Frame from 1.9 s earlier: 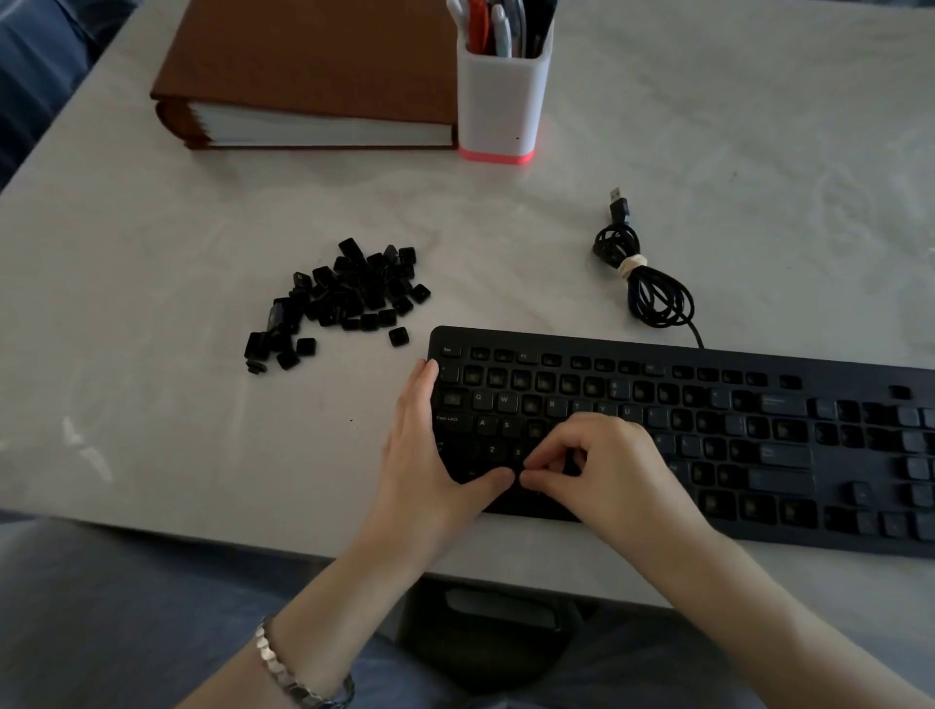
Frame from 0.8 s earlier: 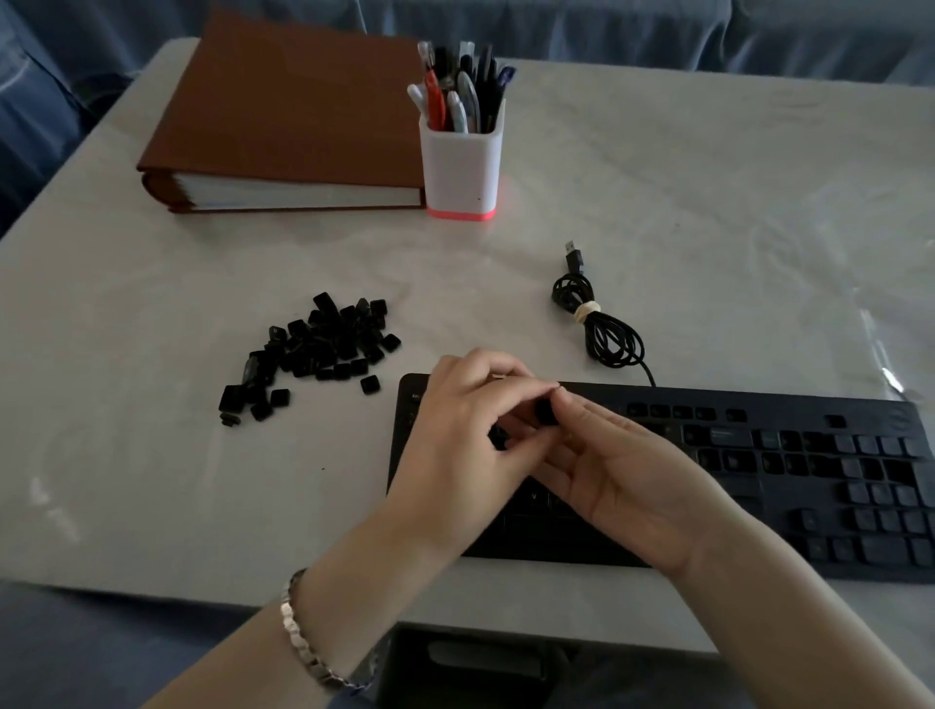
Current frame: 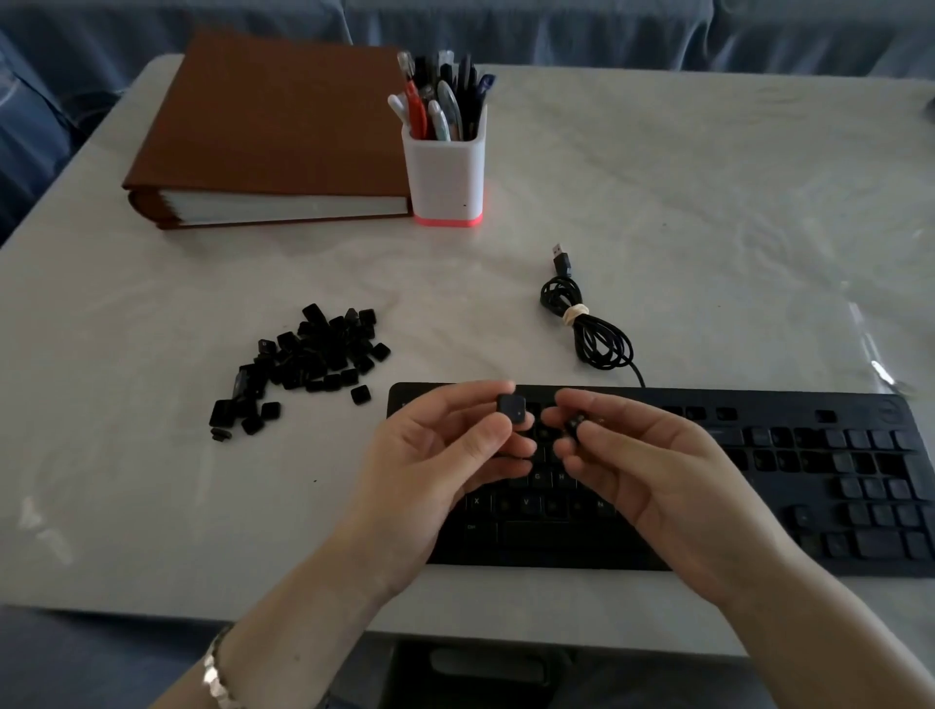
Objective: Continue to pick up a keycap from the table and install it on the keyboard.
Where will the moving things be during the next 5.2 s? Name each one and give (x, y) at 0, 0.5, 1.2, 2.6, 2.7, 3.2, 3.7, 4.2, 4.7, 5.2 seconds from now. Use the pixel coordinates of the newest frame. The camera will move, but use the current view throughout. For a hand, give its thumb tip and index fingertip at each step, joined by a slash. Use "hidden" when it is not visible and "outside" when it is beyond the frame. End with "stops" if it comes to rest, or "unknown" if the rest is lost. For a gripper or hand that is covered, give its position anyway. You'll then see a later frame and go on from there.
black keycap: (511, 408) (542, 450) (621, 483) (703, 458) (701, 458) (702, 468) (699, 460) (686, 498) (686, 512) (685, 508)
left hand: (507, 430)/(531, 398) (559, 474)/(556, 443) (621, 491)/(635, 471) (551, 451)/(521, 401) stops
right hand: (585, 437)/(547, 401) (544, 455)/(536, 448) (612, 493)/(610, 474) (695, 465)/(685, 441) (693, 461)/(683, 438) (703, 475)/(691, 465) (704, 464)/(685, 451) (681, 503)/(668, 492) (680, 526)/(670, 498) (677, 519)/(664, 496)

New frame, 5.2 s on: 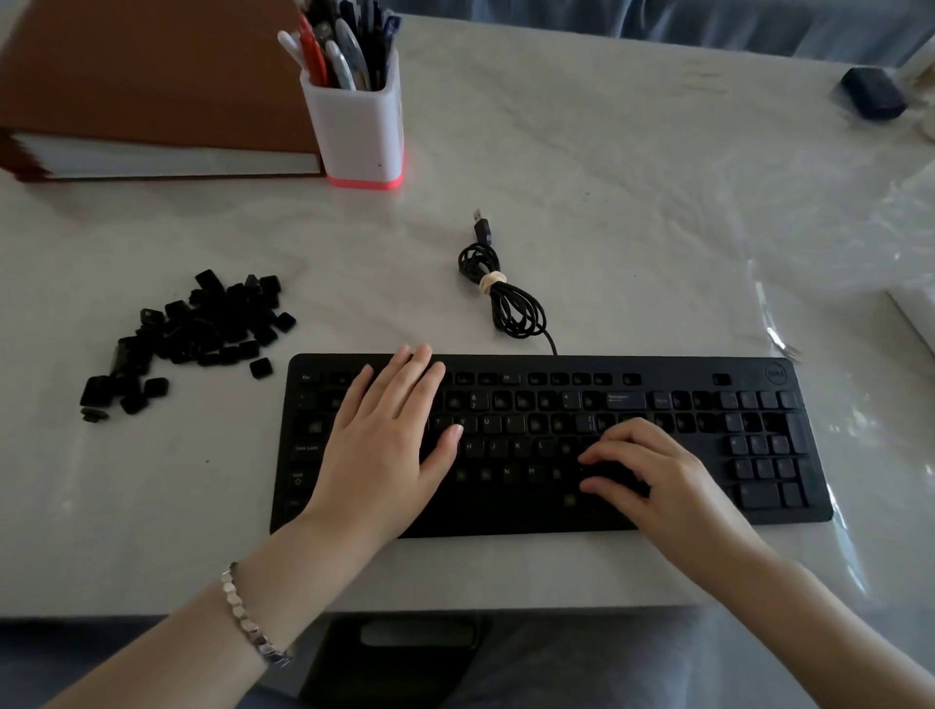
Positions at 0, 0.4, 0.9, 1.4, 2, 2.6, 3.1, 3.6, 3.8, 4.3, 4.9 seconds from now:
black keycap: hidden hidden hidden hidden (569, 386) (568, 399) (561, 425) (487, 374) (437, 368) (416, 396) (408, 399)
left hand: (455, 419)/(435, 369) (454, 419)/(434, 368) (455, 418)/(434, 370) (453, 419)/(432, 371) (454, 420)/(434, 370) (452, 421)/(433, 370) (453, 422)/(434, 371) (317, 401)/(289, 350) (339, 413)/(287, 347) (347, 419)/(286, 348) (345, 421)/(285, 351)
right hand: (579, 482)/(571, 460) (575, 482)/(569, 463) (569, 465)/(578, 457) (610, 389)/(586, 370) (571, 399)/(541, 367) (594, 407)/(544, 385) (556, 424)/(537, 407) (473, 380)/(470, 358) (424, 374)/(417, 354) (402, 393)/(398, 372) (399, 403)/(396, 383)

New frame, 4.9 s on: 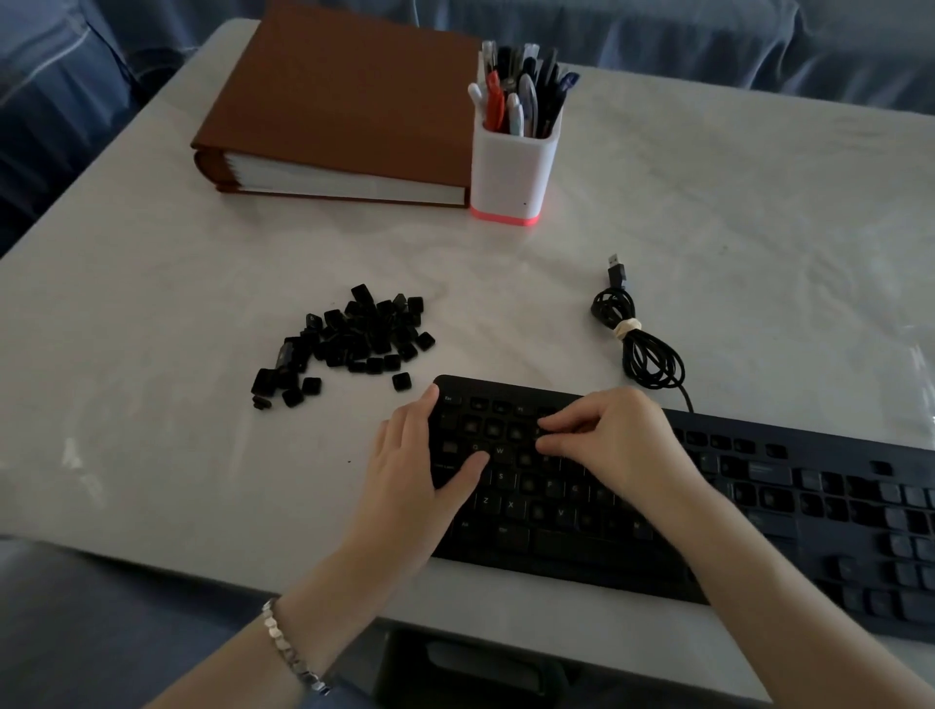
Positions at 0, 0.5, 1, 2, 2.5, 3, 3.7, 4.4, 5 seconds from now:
black keycap: hidden hidden (385, 397) (363, 377) (471, 388) (536, 427) (621, 488) (670, 526) (765, 486)
black keycap: hidden hidden (408, 349) (422, 361) (538, 398) (579, 433) (676, 502) (738, 536) (825, 518)
left hand: (481, 446)/(432, 371) (476, 432)/(446, 375) (393, 403)/(392, 398) (380, 388)/(368, 360) (496, 407)/(477, 375) (572, 456)/(549, 396) (646, 514)/(650, 477) (676, 548)/(688, 517) (640, 470)/(621, 422)
right hand: (532, 437)/(530, 417) (534, 429)/(531, 426) (404, 345)/(395, 334) (419, 356)/(411, 350) (531, 424)/(520, 380) (567, 474)/(566, 425) (619, 503)/(611, 477) (665, 521)/(671, 512) (752, 485)/(758, 479)

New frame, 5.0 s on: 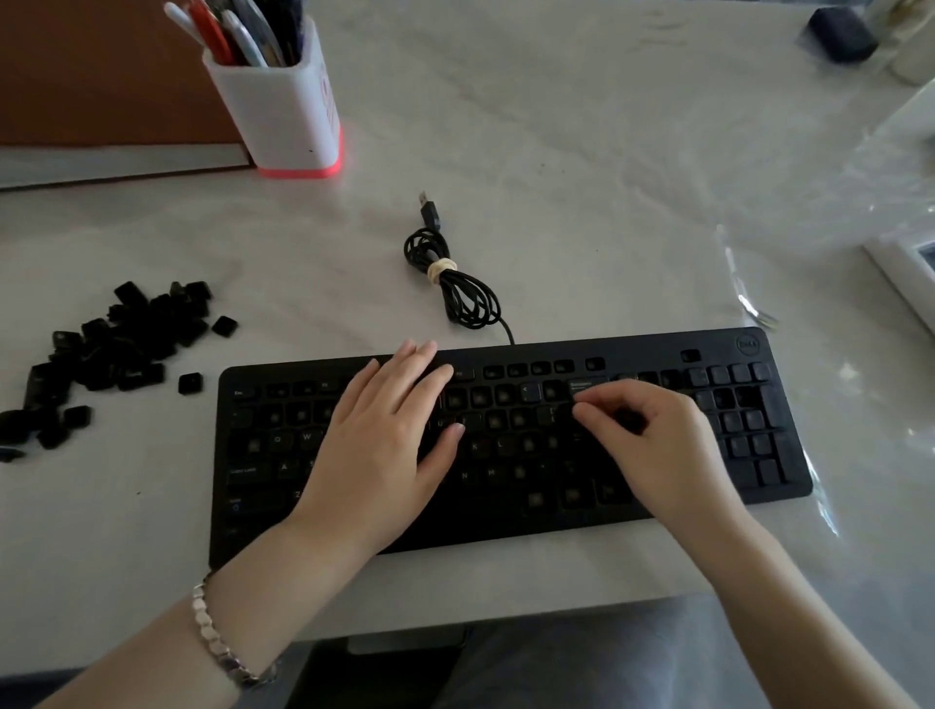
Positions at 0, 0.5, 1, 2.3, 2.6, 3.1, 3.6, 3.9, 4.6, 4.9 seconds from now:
black keycap: (577, 403) (578, 415) (565, 417) (562, 436) (562, 434) (676, 377) (655, 378) stops
black keycap: (630, 421) (636, 433) hidden (624, 450) (624, 453) hidden hidden hidden hidden hidden
left hand: (456, 419)/(444, 371) (457, 418)/(445, 371) (457, 419)/(443, 370) (456, 418)/(445, 368) (455, 417)/(444, 367) (455, 414)/(442, 373) (457, 404)/(443, 370) stops
right hand: (569, 404)/(567, 398) (563, 430)/(568, 397) (548, 423)/(570, 401) (550, 442)/(546, 421) (555, 438)/(547, 423) (661, 379)/(669, 369) (645, 377)/(645, 374) (649, 387)/(650, 373) (641, 392)/(644, 371) (645, 385)/(637, 367)

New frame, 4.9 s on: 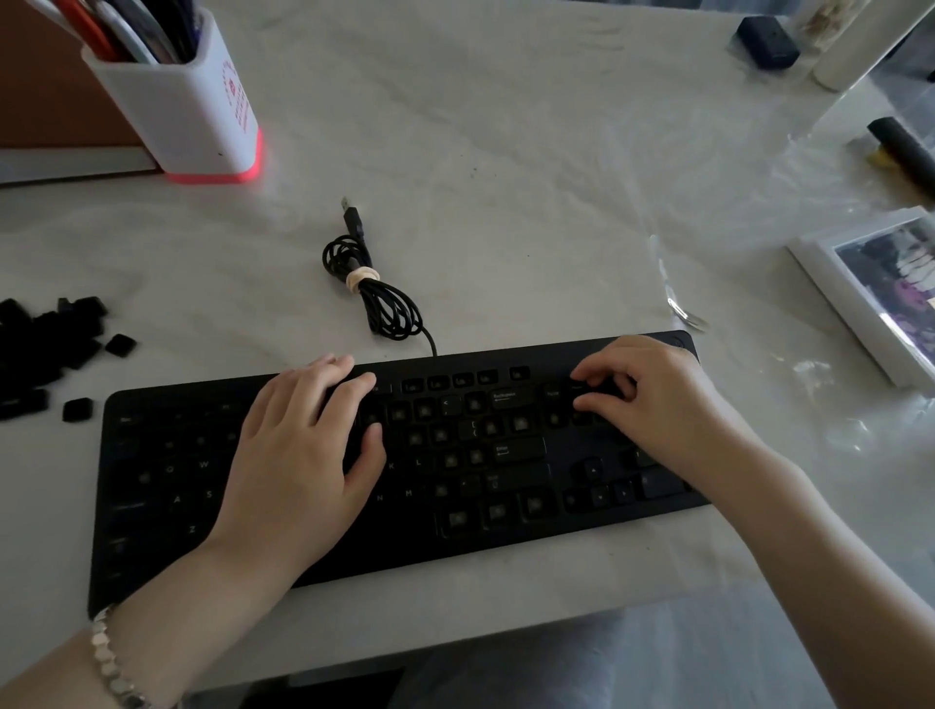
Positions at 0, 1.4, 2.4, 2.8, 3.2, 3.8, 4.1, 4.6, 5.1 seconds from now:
black keycap: hidden (536, 355) (458, 416) (501, 454) (597, 479) (580, 488) (531, 492) (484, 452) (483, 454)
right hand: (572, 392)/(564, 374) (527, 375)/(521, 327) (447, 457)/(460, 402) (496, 482)/(492, 443) (579, 492)/(576, 468) (560, 506)/(567, 478) (512, 510)/(518, 485) (466, 465)/(467, 441) (464, 468)/(466, 443)

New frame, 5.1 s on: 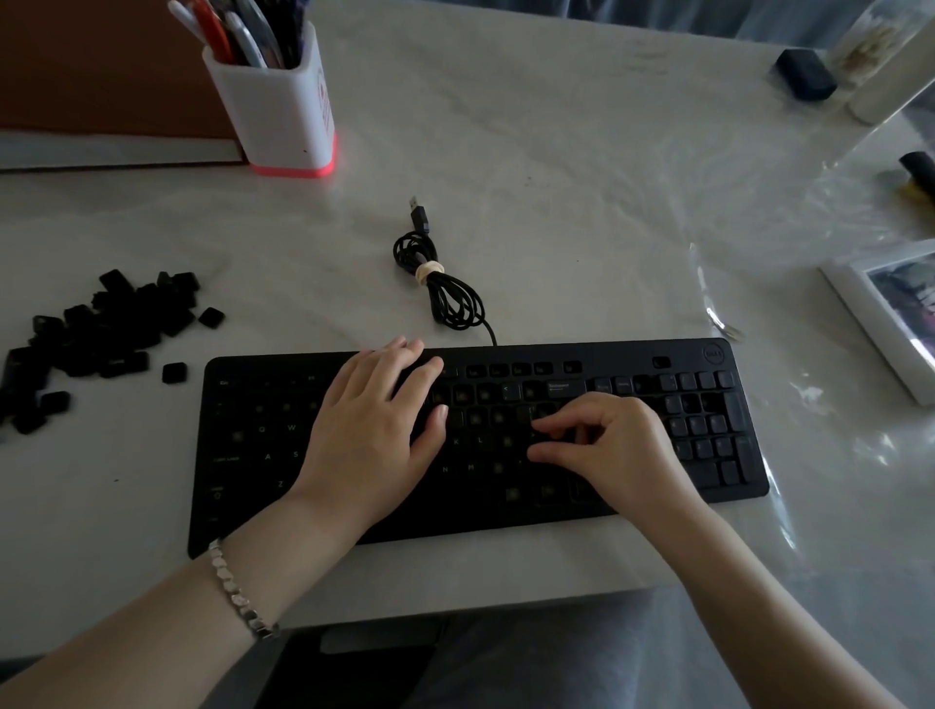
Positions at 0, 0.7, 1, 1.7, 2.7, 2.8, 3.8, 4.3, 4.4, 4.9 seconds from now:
black keycap: (541, 437) (534, 386) (535, 389) (535, 380) hidden hidden hidden hidden hidden hidden
black keycap: hidden hidden hidden hidden (38, 418) (47, 416) (188, 346) (293, 370) (304, 373) (369, 396)
black keycap: (174, 373) (174, 373) (174, 373) (174, 373) (175, 371) (178, 371) (291, 381) (375, 389) (386, 391) (436, 405)
left hand: (434, 399)/(426, 366) (436, 399)/(424, 367) (435, 398)/(423, 366) (434, 400)/(428, 367) (70, 415)/(51, 396) (77, 413)/(59, 395) (176, 341)/(193, 325) (276, 379)/(302, 355) (295, 390)/(308, 364) (225, 383)/(248, 383)
right hand: (521, 449)/(526, 425) (519, 396)/(522, 374) (519, 398)/(518, 373) (524, 381)/(526, 371) (151, 378)/(157, 347) (165, 371)/(167, 350) (326, 380)/(300, 378) (283, 398)/(281, 362) (296, 403)/(295, 368) (358, 419)/(354, 385)

